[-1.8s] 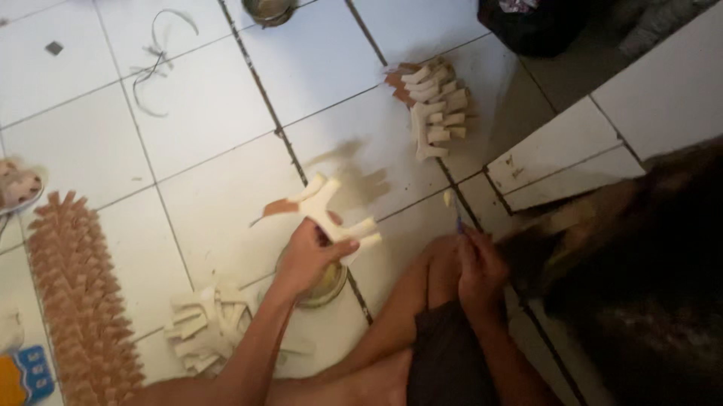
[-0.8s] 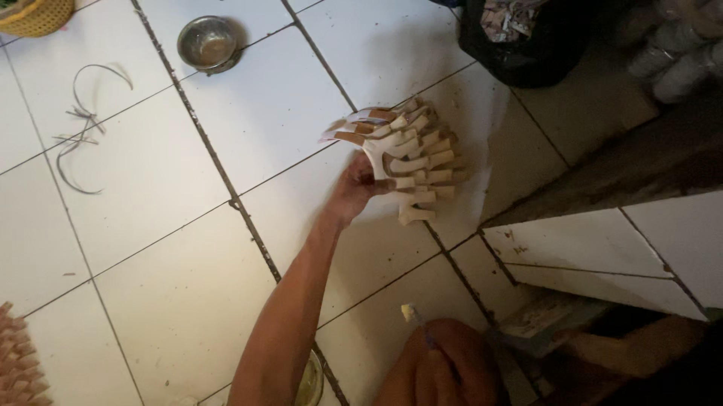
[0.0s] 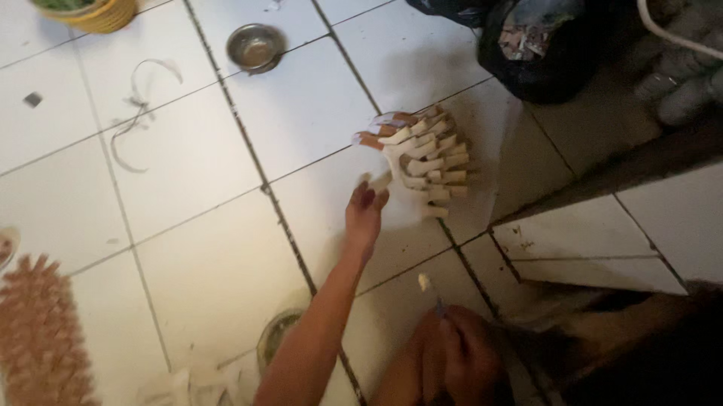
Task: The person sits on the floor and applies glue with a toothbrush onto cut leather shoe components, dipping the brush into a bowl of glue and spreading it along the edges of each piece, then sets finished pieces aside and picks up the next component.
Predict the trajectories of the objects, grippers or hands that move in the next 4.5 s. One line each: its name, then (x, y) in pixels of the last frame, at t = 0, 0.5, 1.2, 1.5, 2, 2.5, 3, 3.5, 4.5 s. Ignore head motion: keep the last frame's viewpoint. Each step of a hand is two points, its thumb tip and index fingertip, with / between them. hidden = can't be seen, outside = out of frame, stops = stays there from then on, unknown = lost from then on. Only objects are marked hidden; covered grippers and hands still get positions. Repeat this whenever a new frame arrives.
blue toothbrush: (437, 302) (436, 291) (326, 354) (311, 343) (442, 317) outside outside outside outside
left hand: (384, 192)/(365, 183) outside/(197, 400) outside outside outside outside outside outside outside
right hand: (450, 320)/(448, 313) (448, 311)/(447, 293) (342, 369)/(335, 352) (324, 350)/(320, 338) (480, 357)/(470, 335) outside outside outside outside

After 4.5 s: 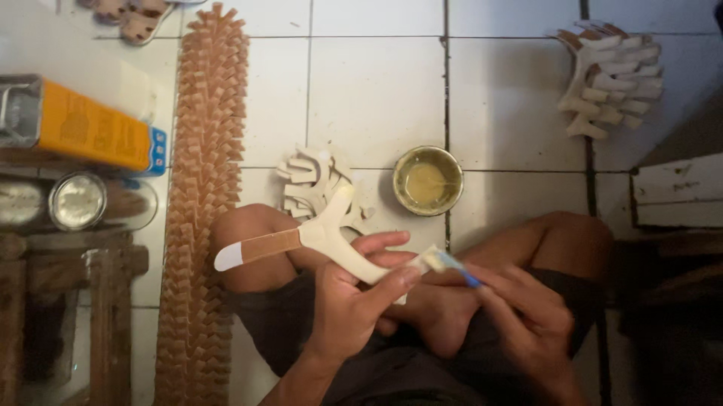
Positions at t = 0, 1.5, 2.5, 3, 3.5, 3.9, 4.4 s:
blue toothbrush: (461, 272) (542, 242) (510, 251) (540, 249) (536, 250) (683, 284) (584, 222)
cream leather piece with brown strap: (323, 237) (423, 174) (418, 184) (424, 180) (423, 177) (425, 171) (495, 143)
left hand: (411, 274)/(405, 240) (493, 226)/(480, 204) (482, 237)/(477, 216) (490, 232)/(483, 214) (487, 228)/(479, 212) (486, 222)/(481, 205) (501, 180)/(491, 156)
right hand: (485, 284)/(477, 263) (549, 260)/(556, 238) (524, 273)/(512, 259) (547, 269)/(555, 249) (544, 270)/(541, 250) (677, 300)/(659, 279) (585, 238)/(569, 244)

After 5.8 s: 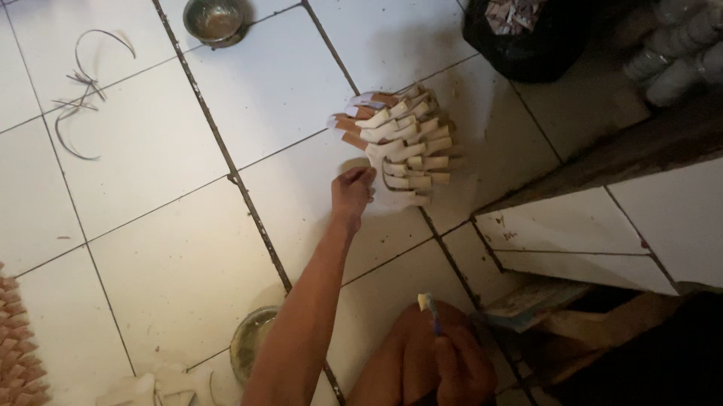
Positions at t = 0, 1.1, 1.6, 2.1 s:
blue toothbrush: (435, 323) (443, 272) (425, 281) (429, 279)
left hand: (373, 169)/(375, 171) outside (227, 381)/(145, 377) (156, 375)/(125, 370)
right hand: (438, 350)/(442, 342) (449, 297)/(453, 294) (436, 301)/(439, 293) (439, 297)/(443, 293)

